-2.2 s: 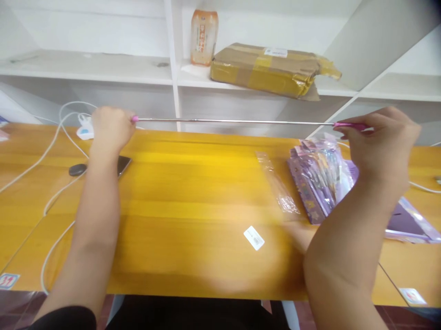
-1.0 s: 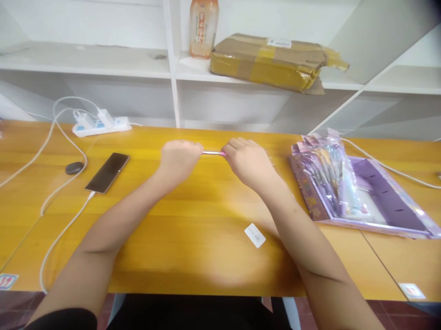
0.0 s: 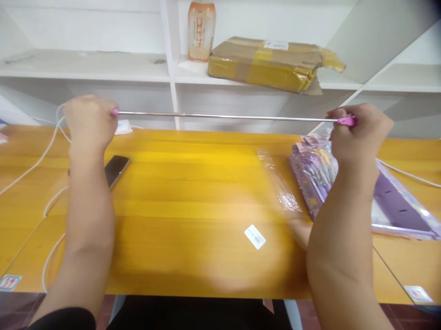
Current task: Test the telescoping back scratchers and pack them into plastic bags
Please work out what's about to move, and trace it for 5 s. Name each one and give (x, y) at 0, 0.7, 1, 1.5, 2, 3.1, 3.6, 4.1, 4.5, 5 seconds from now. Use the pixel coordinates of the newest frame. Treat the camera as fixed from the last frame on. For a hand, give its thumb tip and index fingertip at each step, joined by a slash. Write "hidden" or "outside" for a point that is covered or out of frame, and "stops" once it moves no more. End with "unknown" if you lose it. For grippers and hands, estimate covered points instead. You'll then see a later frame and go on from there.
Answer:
pink telescoping back scratcher: (227, 116) (218, 142) (211, 156) (210, 155) (227, 123) (227, 137) (208, 164) (210, 164) (211, 155) (215, 156)
clear plastic bag: (278, 182) (278, 182) (278, 182) (278, 182) (278, 182) (278, 182) (278, 182) (259, 177) (241, 172) (208, 144)
left hand: (111, 111)/(117, 119) (183, 147)/(182, 154) (192, 159)/(194, 164) (191, 156)/(192, 161) unknown

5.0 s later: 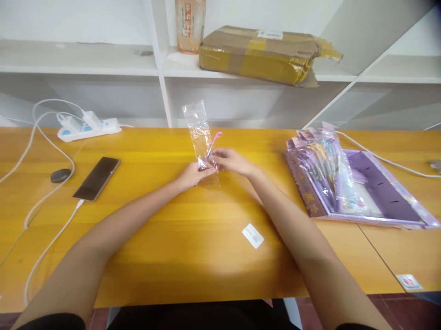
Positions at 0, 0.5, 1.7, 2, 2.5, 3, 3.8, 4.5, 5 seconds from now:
pink telescoping back scratcher: (209, 154) (237, 154) (225, 176) (221, 163) (218, 170) (214, 164) (220, 167) (211, 203) (212, 219)
clear plastic bag: (201, 142) (191, 153) (201, 153) (189, 146) (217, 166) (215, 160) (220, 160) (217, 196) (218, 216)
small label card: (253, 236) (253, 236) (253, 236) (253, 236) (253, 236) (253, 236) (253, 236) (241, 224) (230, 207)
left hand: (217, 171)/(214, 173) (210, 161)/(206, 166) (213, 160)/(210, 163) (197, 146)/(196, 151) (230, 181)/(229, 185) (225, 176)/(224, 177) (227, 184)/(225, 183) (214, 165)/(213, 164) (217, 166)/(216, 175)
right hand: (207, 159)/(214, 158) (235, 150)/(234, 156) (233, 181)/(230, 182) (244, 175)/(237, 171) (227, 197)/(233, 187) (228, 194)/(226, 190) (228, 193)/(232, 192) (239, 218)/(244, 216) (232, 218)/(231, 202)

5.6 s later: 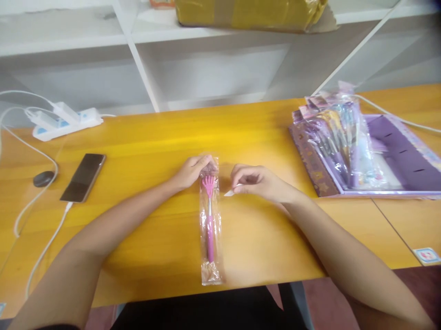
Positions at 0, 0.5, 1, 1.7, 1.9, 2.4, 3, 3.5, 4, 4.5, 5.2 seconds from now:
pink telescoping back scratcher: (210, 219) (221, 234) (222, 237) (221, 237) (222, 236) (221, 235) (221, 236) (219, 235) (219, 235) (218, 235) (215, 230)
clear plastic bag: (210, 221) (221, 236) (222, 237) (222, 237) (222, 237) (223, 236) (222, 237) (220, 235) (220, 234) (219, 233) (215, 232)
small label card: (229, 193) (228, 174) (236, 162) (239, 174) (233, 168) (230, 165) (224, 175) (227, 173) (228, 172) (227, 176) (227, 179)
left hand: (213, 156)/(216, 169) (226, 169)/(231, 172) (230, 179)/(228, 186) (225, 171)/(229, 180) (227, 172)/(230, 179) (231, 182)/(234, 179) (230, 184)/(231, 182) (230, 183)/(231, 181) (230, 182)/(232, 179) (230, 181)/(233, 176) (228, 176)/(228, 175)
right hand: (231, 191)/(235, 190) (232, 178)/(232, 168) (233, 167)/(242, 162) (238, 178)/(238, 159) (238, 173)/(237, 156) (237, 172)/(236, 153) (230, 180)/(233, 154) (234, 174)/(236, 148) (234, 172)/(237, 147) (237, 174)/(231, 157) (237, 177)/(229, 173)

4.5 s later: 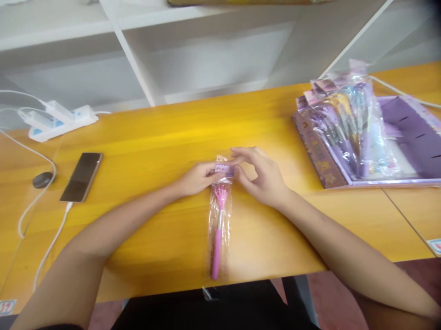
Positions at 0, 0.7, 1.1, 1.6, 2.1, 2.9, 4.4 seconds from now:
pink telescoping back scratcher: (218, 231) (215, 226) (209, 224) (210, 221) (210, 221) (206, 215) (226, 200)
clear plastic bag: (219, 229) (215, 228) (209, 225) (210, 223) (210, 223) (205, 216) (226, 199)
small label card: (225, 171) (225, 173) (223, 173) (221, 167) (220, 168) (218, 159) (210, 150)
left hand: (229, 175)/(233, 170) (226, 170)/(228, 169) (226, 167)/(228, 166) (225, 164)/(226, 162) (224, 164)/(225, 162) (225, 166)/(227, 160) (208, 149)/(211, 150)
right hand: (236, 168)/(229, 150) (237, 171)/(227, 167) (234, 173)/(224, 169) (241, 167)/(229, 159) (237, 170)/(226, 166) (235, 175)/(219, 171) (218, 187)/(225, 186)

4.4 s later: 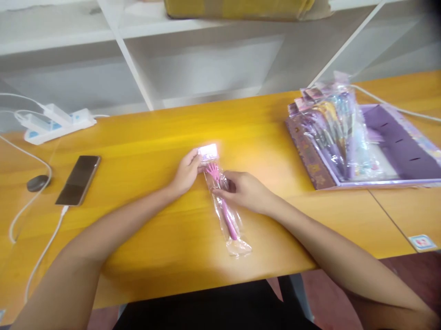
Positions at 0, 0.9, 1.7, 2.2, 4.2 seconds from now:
pink telescoping back scratcher: (223, 202) (345, 122) (348, 138) (341, 126) (414, 103)
clear plastic bag: (223, 201) (343, 112) (347, 128) (340, 121) (423, 97)
small label card: (207, 153) (338, 78) (341, 80) hidden hidden
left hand: (206, 152)/(208, 153) (204, 150)/(210, 154) (206, 153)/(213, 156) (209, 155)/(216, 158) (210, 157)/(217, 161)
right hand: (215, 189)/(222, 188) (346, 121)/(344, 117) (321, 154)/(354, 140) (319, 162)/(350, 140) (392, 146)/outside

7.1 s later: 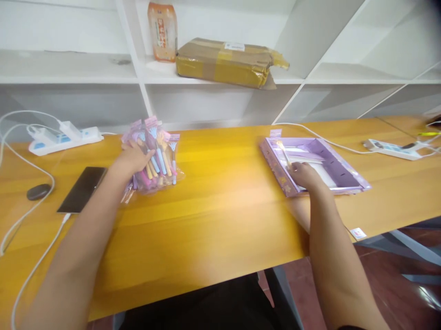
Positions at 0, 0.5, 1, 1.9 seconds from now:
bundle of bagged back scratchers: (152, 158) (153, 156) (148, 158) (142, 160)
bagged yellow back scratcher: (287, 159) (255, 148) (213, 133) (176, 159)
left hand: (153, 150)/(129, 140) (153, 150)/(129, 140) (165, 151)/(157, 136) (168, 157)/(170, 150)

